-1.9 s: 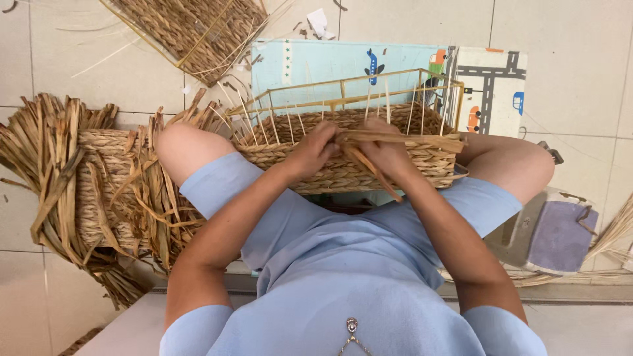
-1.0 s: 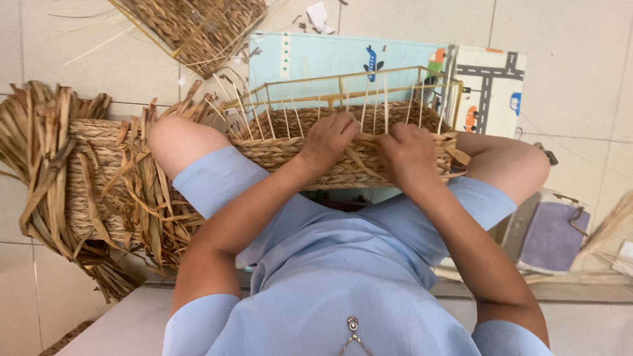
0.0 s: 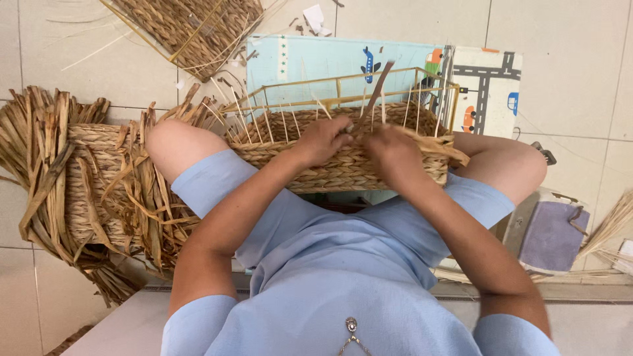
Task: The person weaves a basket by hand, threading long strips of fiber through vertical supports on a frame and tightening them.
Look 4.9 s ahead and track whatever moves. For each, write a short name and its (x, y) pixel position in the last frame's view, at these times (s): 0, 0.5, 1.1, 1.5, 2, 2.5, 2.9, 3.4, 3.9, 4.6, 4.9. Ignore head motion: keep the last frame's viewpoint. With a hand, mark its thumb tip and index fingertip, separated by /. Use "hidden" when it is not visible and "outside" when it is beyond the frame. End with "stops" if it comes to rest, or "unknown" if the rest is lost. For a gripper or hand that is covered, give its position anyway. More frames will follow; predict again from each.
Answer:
woven basket with gold wire frame: (342, 133) (339, 137) (340, 136) (338, 135) (341, 134) (333, 134) (331, 134) (331, 136) (329, 135) (331, 135) (339, 143)
pair of tan fiber strips: (401, 136) (395, 160) (380, 150) (387, 146) (408, 156) (399, 158) (396, 152) (410, 147) (392, 131) (395, 153) (408, 163)
left hand: (351, 140)/(348, 132) (352, 138)/(350, 135) (355, 137)/(348, 133) (356, 148)/(363, 139) (357, 145)/(357, 136) (366, 135)/(361, 138) (367, 134)/(366, 128) (371, 143)/(370, 140) (380, 136)/(369, 134) (376, 128)/(368, 131) (205, 114)/(210, 99)
right hand: (368, 142)/(360, 131) (363, 159)/(368, 145) (386, 148)/(386, 144) (376, 163)/(381, 157) (368, 144)/(367, 138) (423, 134)/(427, 115) (401, 154)/(407, 145) (424, 112)/(408, 115) (388, 162)/(389, 157) (407, 146)/(411, 141) (428, 143)/(434, 132)

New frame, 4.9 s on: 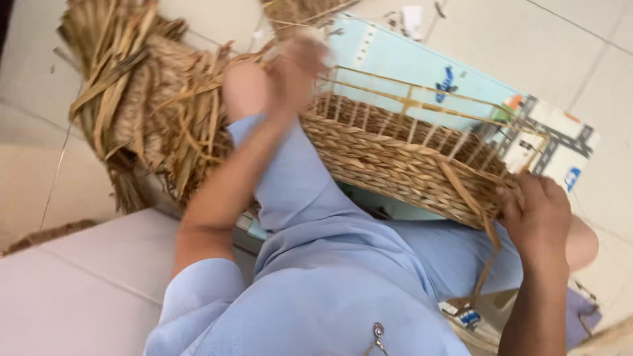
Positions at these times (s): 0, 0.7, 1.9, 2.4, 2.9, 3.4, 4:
woven basket with gold wire frame: (408, 150) (412, 144) (418, 151) (418, 151) (402, 138) stops
pair of tan fiber strips: (470, 198) (459, 179) (485, 219) (485, 219) (485, 219) (485, 219) (463, 192)
long tan fiber strip: hidden hidden (371, 142) (492, 166) (536, 235) (498, 231) (472, 172)
left hand: (302, 68)/(312, 56) (221, 105)/(220, 97) (321, 152)/(324, 145) (340, 129)/(342, 126) (456, 178)/(444, 175) (429, 163)/(435, 158) (446, 158)/(451, 147)
right hand: (500, 188)/(511, 180) (462, 186)/(467, 171) (432, 132)/(424, 133) outside (466, 186)/(476, 168) (462, 169)/(465, 160) (445, 178)/(457, 181)

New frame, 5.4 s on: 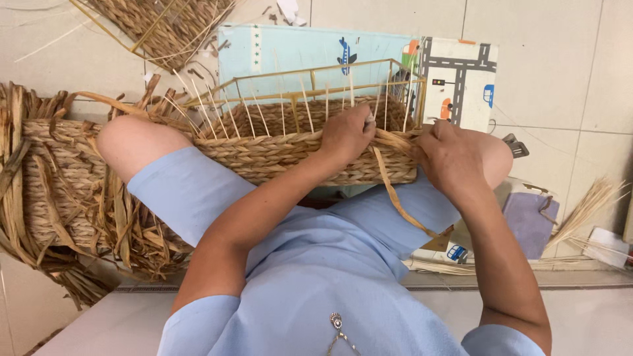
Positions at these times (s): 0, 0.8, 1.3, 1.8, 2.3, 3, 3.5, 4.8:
pair of tan fiber strips: (394, 196) (409, 136) (426, 130) (429, 112) (406, 155) (411, 153) (433, 158) (413, 188)
long tan fiber strip: (401, 140) (434, 106) (466, 132) (440, 191) (476, 139) (469, 169) (498, 136) (422, 141)
left hand: (369, 126)/(364, 125) (386, 134)/(383, 130) (378, 140)/(383, 131) (388, 128)/(388, 123) (388, 130)/(382, 133) (394, 127)/(394, 124) (396, 129)/(392, 125) (405, 126)/(398, 128)
right hand: (418, 147)/(423, 141) (433, 129)/(445, 116) (390, 118)/(394, 111) (413, 145)/(431, 119) (408, 130)/(413, 122) (407, 161)/(414, 152) (475, 116)/(472, 105) (426, 140)/(430, 138)

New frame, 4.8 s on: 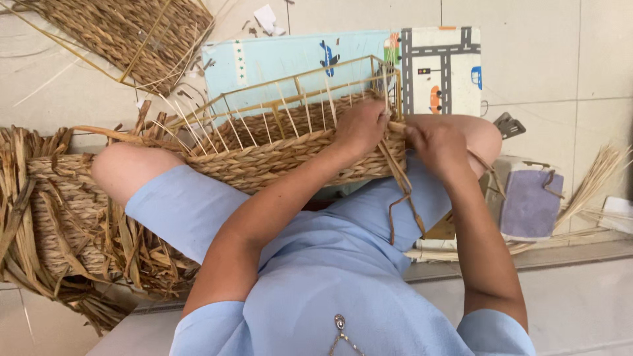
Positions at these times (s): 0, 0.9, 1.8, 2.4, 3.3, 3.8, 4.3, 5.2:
woven basket with gold wire frame: (297, 131) (295, 130) (295, 131) (296, 128) (298, 130) (297, 126) (344, 117) (318, 98)
pair of tan fiber strips: (399, 178) (418, 102) (408, 149) (414, 154) (409, 120) (452, 71) (342, 142) (321, 128)
long tan fiber strip: (405, 130) (467, 135) (447, 153) (417, 104) hidden hidden hidden hidden
left hand: (386, 117)/(380, 120) (391, 117)/(382, 116) (386, 117)/(386, 120) (392, 127)/(394, 104) (402, 118)/(401, 112) (389, 82)/(389, 78) (264, 115)/(267, 108) (240, 122)/(240, 109)
right hand: (409, 127)/(413, 126) (410, 126)/(415, 119) (403, 108)/(401, 104) (443, 81)/(442, 84) (426, 127)/(423, 124) (404, 119)/(406, 115) (415, 78)/(424, 60) (400, 62)/(397, 58)

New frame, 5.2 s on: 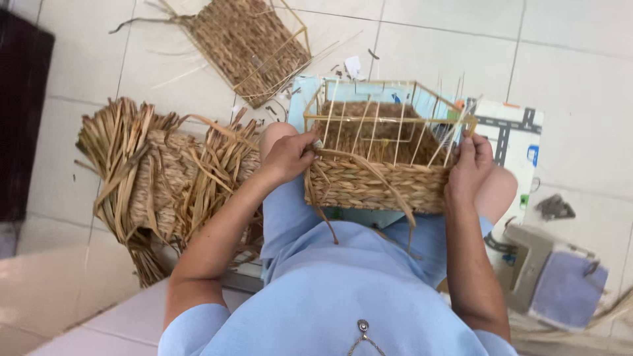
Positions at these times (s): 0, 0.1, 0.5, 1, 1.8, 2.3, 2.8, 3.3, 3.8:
woven basket with gold wire frame: (384, 150) (383, 144) (384, 145) (383, 143) (376, 147) (375, 146) (375, 144) (370, 144) (380, 151)
pair of tan fiber strips: (378, 176) (381, 168) (374, 141) (328, 150) (333, 156) (338, 149) (323, 157) (334, 172) (339, 187)
left hand: (312, 152)/(315, 142) (315, 150)/(316, 141) (323, 148)/(317, 145) (314, 140)/(312, 135) (324, 143)/(325, 136) (330, 156)/(330, 152) (325, 152)/(324, 147) (332, 154)/(329, 156) (285, 131)/(287, 134)
right hand: (467, 139)/(465, 135) (466, 139)/(465, 135) (403, 148)/(409, 140) (326, 154)/(323, 145) (347, 165)/(355, 153) (364, 152)/(362, 146) (331, 167)/(331, 154) (369, 156)/(370, 141) (429, 196)/(426, 186)

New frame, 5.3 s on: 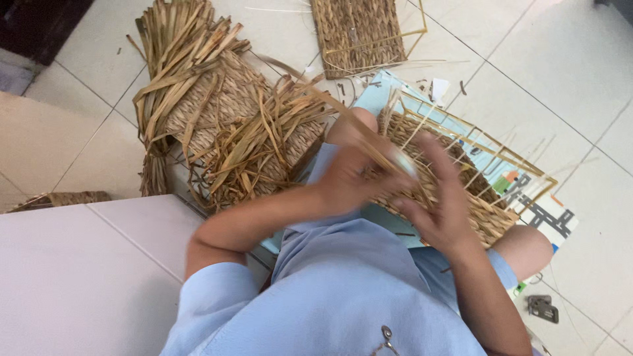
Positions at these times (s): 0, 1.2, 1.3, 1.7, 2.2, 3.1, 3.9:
pair of tan fiber strips: (422, 198) (422, 198) (423, 192) (415, 224) hidden hidden hidden
long tan fiber strip: (341, 111) (489, 247) (493, 252) (477, 245) (478, 258) (441, 226) (433, 179)
left hand: (379, 165)/(375, 145) (407, 156)/(404, 152) (401, 153)/(403, 144) (396, 171)/(398, 167) (405, 162)/(408, 160) (408, 167)/(415, 165) (414, 175)/(420, 169)
right hand: (413, 196)/(438, 160) (431, 177)/(430, 173) (429, 173)/(431, 169) (403, 169)/(402, 162) (415, 194)/(426, 194) (453, 185)/(458, 175) (448, 186)/(449, 179)

